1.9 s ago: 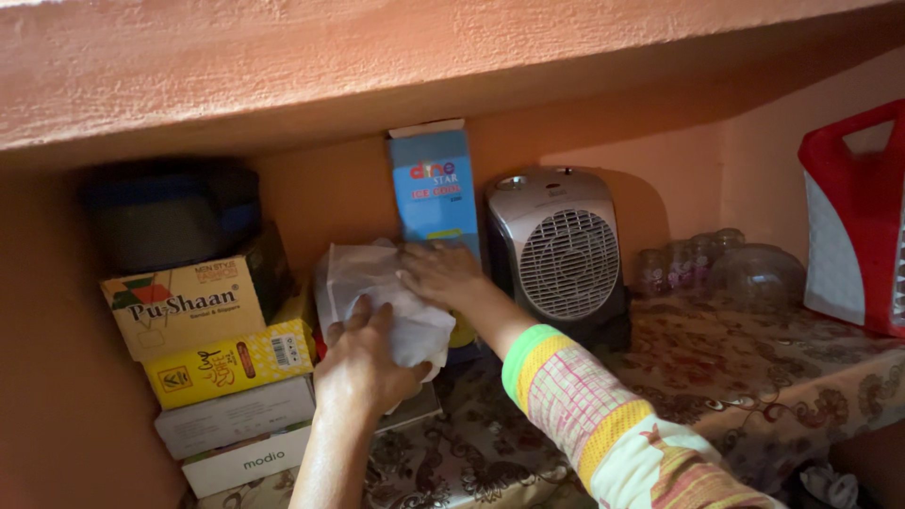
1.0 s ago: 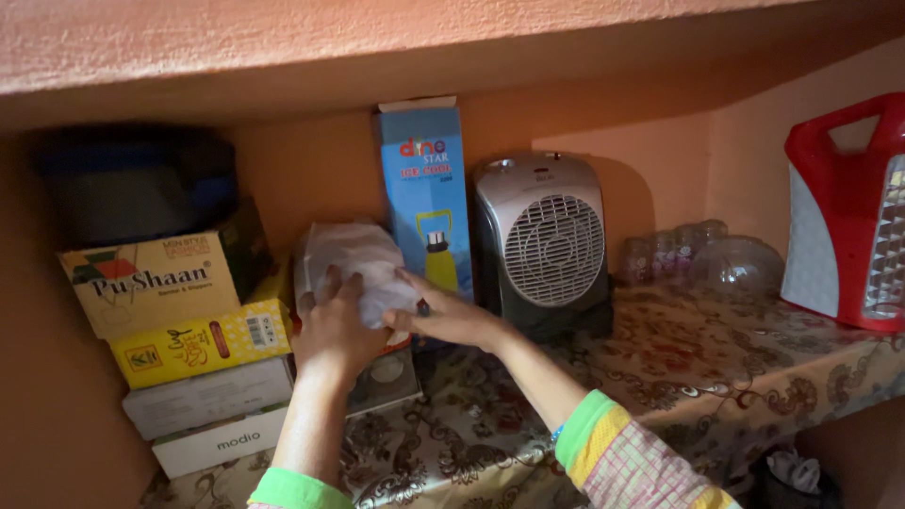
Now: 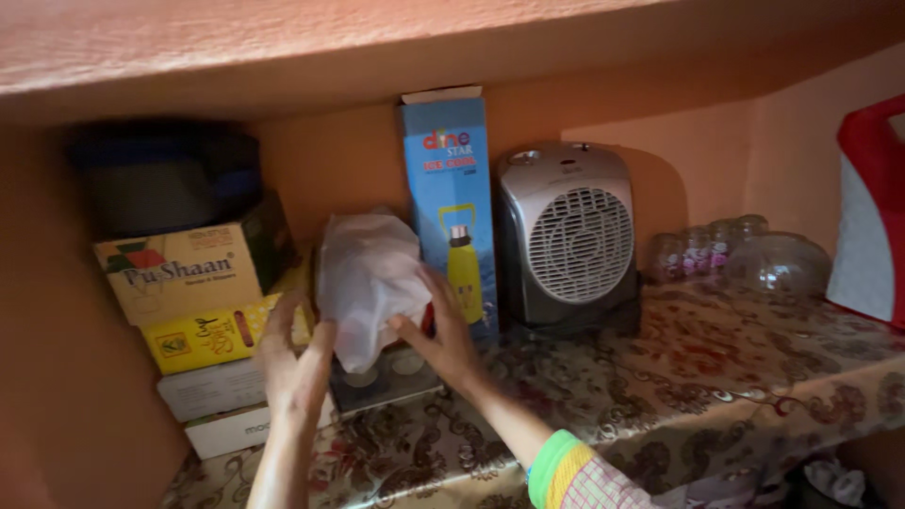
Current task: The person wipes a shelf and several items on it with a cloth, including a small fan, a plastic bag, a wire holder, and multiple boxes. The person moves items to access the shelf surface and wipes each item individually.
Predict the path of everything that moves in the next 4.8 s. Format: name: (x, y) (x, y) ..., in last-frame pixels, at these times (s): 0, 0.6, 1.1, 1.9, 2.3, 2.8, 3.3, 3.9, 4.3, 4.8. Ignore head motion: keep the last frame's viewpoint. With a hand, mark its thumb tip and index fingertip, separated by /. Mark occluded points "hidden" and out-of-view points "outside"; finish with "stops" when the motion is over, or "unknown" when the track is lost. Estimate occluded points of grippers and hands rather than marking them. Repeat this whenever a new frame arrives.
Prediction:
left hand: (328, 326)/(297, 293) (332, 375)/(301, 309) (304, 358)/(298, 288) (373, 376)/(305, 318) (377, 345)/(340, 312) (369, 356)/(338, 325) (384, 365)/(314, 318) (341, 494)/(303, 463) outside outside
right hand: (394, 321)/(421, 267) (384, 344)/(428, 272) (408, 330)/(428, 272) (413, 354)/(439, 288) (408, 377)/(440, 293) (401, 376)/(425, 302) (411, 402)/(437, 312) (403, 501)/(377, 483) outside outside

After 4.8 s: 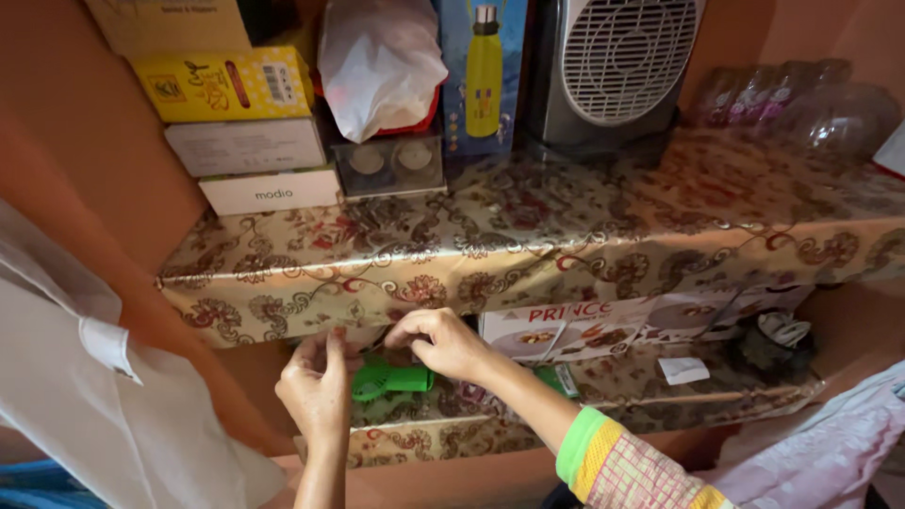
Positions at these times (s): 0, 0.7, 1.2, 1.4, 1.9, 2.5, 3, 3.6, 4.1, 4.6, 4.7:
small green handheld fan: (382, 379) (382, 379) (382, 379) (382, 379) (389, 356) (406, 361) (407, 360) (422, 372) (474, 379) (561, 302) (585, 306)
pink and white patterned cloth: (484, 397) (484, 397) (484, 397) (484, 397) (484, 397) (499, 370) (493, 370) (471, 342) (533, 320) (653, 259) (679, 261)
left hand: (336, 330)/(342, 334) (368, 384)/(358, 376) (378, 395)/(370, 388) (380, 394)/(373, 387) (386, 384)/(379, 382) (411, 351)/(403, 345) (410, 350)/(406, 344) (436, 351)/(438, 347) (504, 379)/(503, 358) (590, 307)/(586, 304) (613, 314)/(610, 307)
right hand: (419, 344)/(391, 342) (420, 380)/(402, 351) (430, 380)/(420, 350) (431, 379)/(423, 360) (417, 384)/(422, 361) (480, 395)/(471, 374) (503, 369)/(496, 362) (459, 307)/(455, 308) (508, 262)/(496, 254) (670, 204)/(668, 179) (685, 189)/(689, 166)

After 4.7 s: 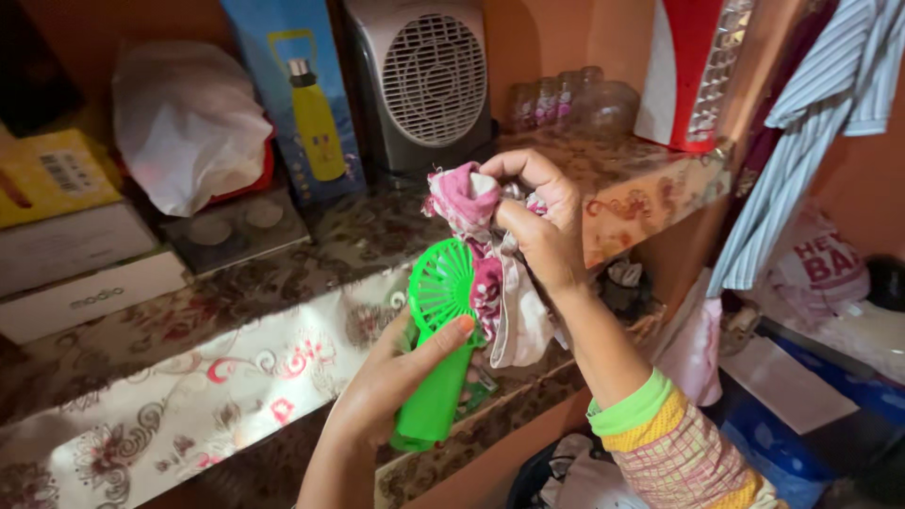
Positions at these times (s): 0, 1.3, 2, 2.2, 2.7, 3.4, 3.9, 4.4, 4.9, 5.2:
small green handheld fan: (443, 324) (349, 206) (340, 190) (322, 185) (334, 193) (321, 194) (365, 133) (345, 149) (343, 154) (336, 156)
pink and white patterned cloth: (493, 262) (375, 144) (411, 293) (415, 302) (401, 273) (370, 276) (308, 262) (315, 289) stops
left hand: (465, 323)/(468, 316) (307, 201)/(339, 174) (310, 170)/(340, 164) (324, 164)/(330, 165) (321, 176)/(347, 178) (317, 174)/(331, 183) (283, 189)/(262, 194) (282, 221)/(273, 201) (285, 215)/(271, 200) (284, 213)/(270, 199)
right hand: (488, 199)/(484, 179) (388, 175)/(394, 130) (369, 240)/(370, 239) (371, 240)/(366, 240) (386, 183)/(384, 187) (334, 158)/(336, 125) (381, 115)/(388, 84) (354, 134)/(363, 102) (350, 141)/(356, 113) (348, 179)/(349, 150)

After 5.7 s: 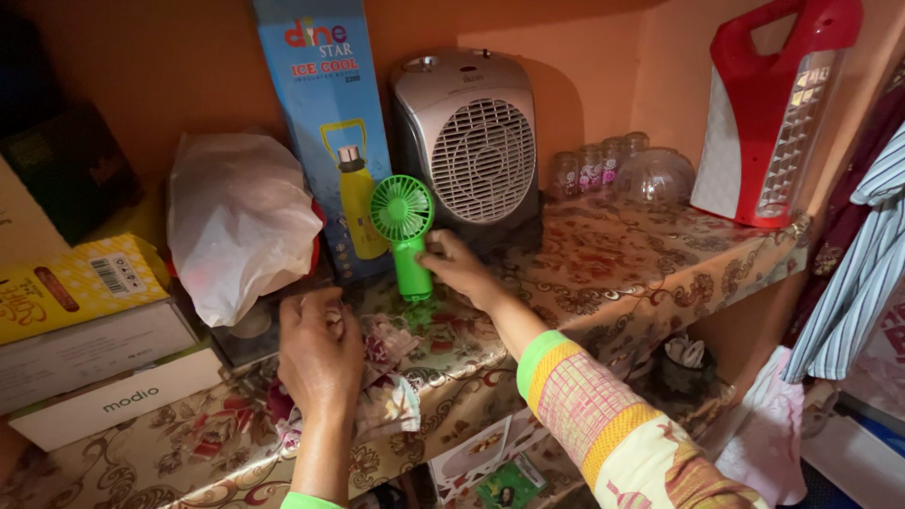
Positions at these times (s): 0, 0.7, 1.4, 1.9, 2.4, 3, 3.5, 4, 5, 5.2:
small green handheld fan: (404, 230) (402, 233) (395, 238) (386, 235) (392, 234) (389, 239) (384, 236) stops
pink and white patterned cloth: (371, 382) (380, 386) (381, 388) (383, 388) (385, 379) (381, 374) (382, 373) (384, 373) (377, 376) (402, 365)
left hand: (346, 310)/(334, 295) (410, 319)/(375, 283) (404, 314)/(371, 272) (397, 320)/(369, 275) (383, 312)/(345, 279) (373, 306)/(339, 279) (372, 305)/(336, 281) (371, 305)/(335, 280) (317, 294)/(338, 279) (356, 305)/(362, 286)
right hand: (420, 259)/(418, 246) (408, 264)/(397, 255) (401, 276)/(391, 265) (397, 283)/(385, 267) (397, 278)/(390, 246) (401, 288)/(398, 254) (397, 280)/(399, 242) (400, 277)/(402, 239) (351, 351)/(342, 293) (404, 342)/(370, 298)

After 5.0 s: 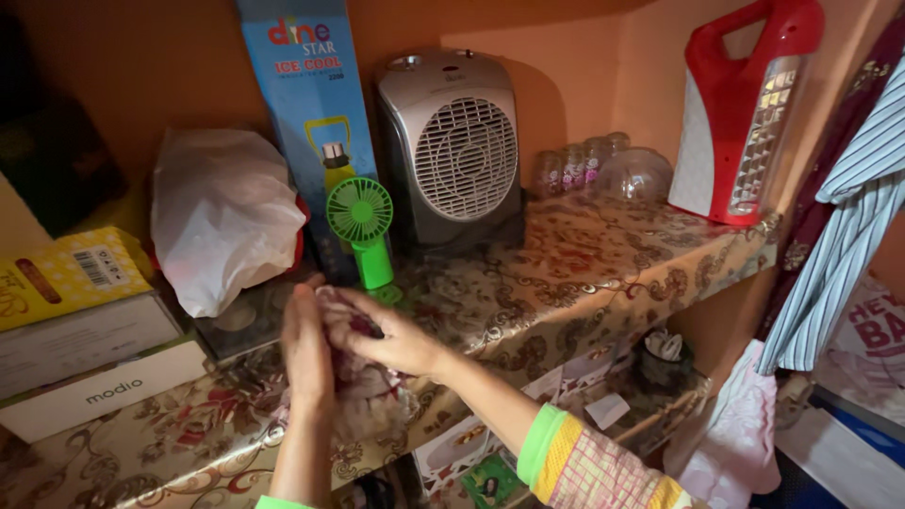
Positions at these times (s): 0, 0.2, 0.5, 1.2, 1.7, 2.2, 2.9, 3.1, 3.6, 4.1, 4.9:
pink and white patterned cloth: (359, 365) (384, 354) (467, 324) (395, 359) (400, 366) (454, 348) (517, 320) (558, 316) (551, 333) (608, 363) (687, 334)
left hand: (299, 284)/(320, 270) (338, 295)/(345, 278) (348, 286)/(354, 283) (362, 305)/(358, 302) (378, 300)/(373, 303) (409, 297)/(407, 306) (452, 314)/(432, 320) (463, 322)/(442, 326) (471, 334)/(450, 332) (507, 325)/(495, 314) (665, 313)/(662, 286)
right hand: (334, 340)/(324, 284) (386, 332)/(352, 289) (449, 277)/(438, 261) (382, 379)/(378, 344) (395, 394)/(416, 377) (443, 374)/(443, 349) (513, 342)/(518, 305) (551, 329)/(567, 290) (553, 356)/(566, 313) (605, 371)/(623, 335) (710, 337)/(697, 311)

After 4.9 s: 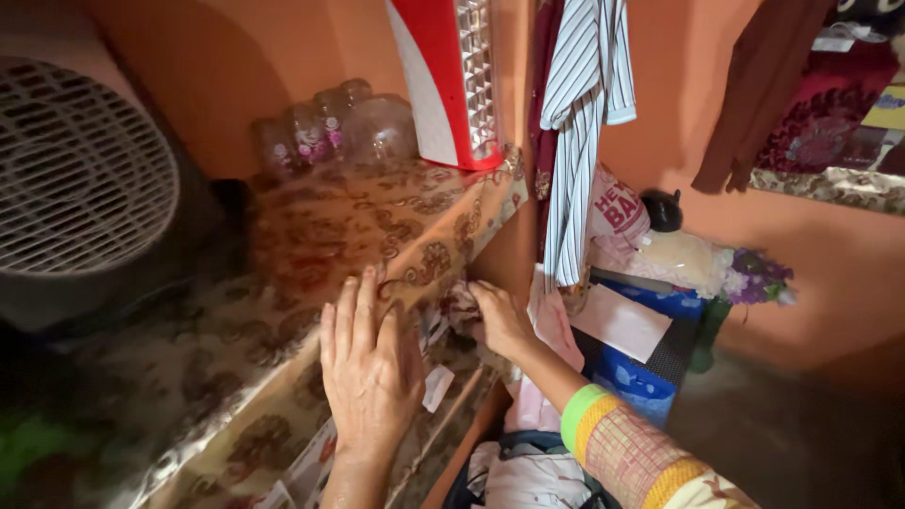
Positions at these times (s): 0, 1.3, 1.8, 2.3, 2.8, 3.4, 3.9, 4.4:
pink and white patterned cloth: (464, 311) (464, 338) (485, 334) (548, 310) (469, 316) (167, 277) outside outside
black mesh holder with white wires: (464, 322) (464, 322) (476, 327) (524, 322) (380, 330) (59, 405) (53, 406) (23, 398)
left hand: (402, 333)/(390, 300) (441, 374)/(432, 358) (460, 379)/(448, 355) (511, 352)/(476, 309) (402, 329)/(363, 248) outside (3, 401)/(16, 359) outside/(28, 352)
right hand: (484, 308)/(467, 283) (493, 345)/(483, 341) (501, 340)/(491, 321) (566, 317)/(548, 281) (455, 319)/(426, 259) (103, 254)/(181, 183) outside outside

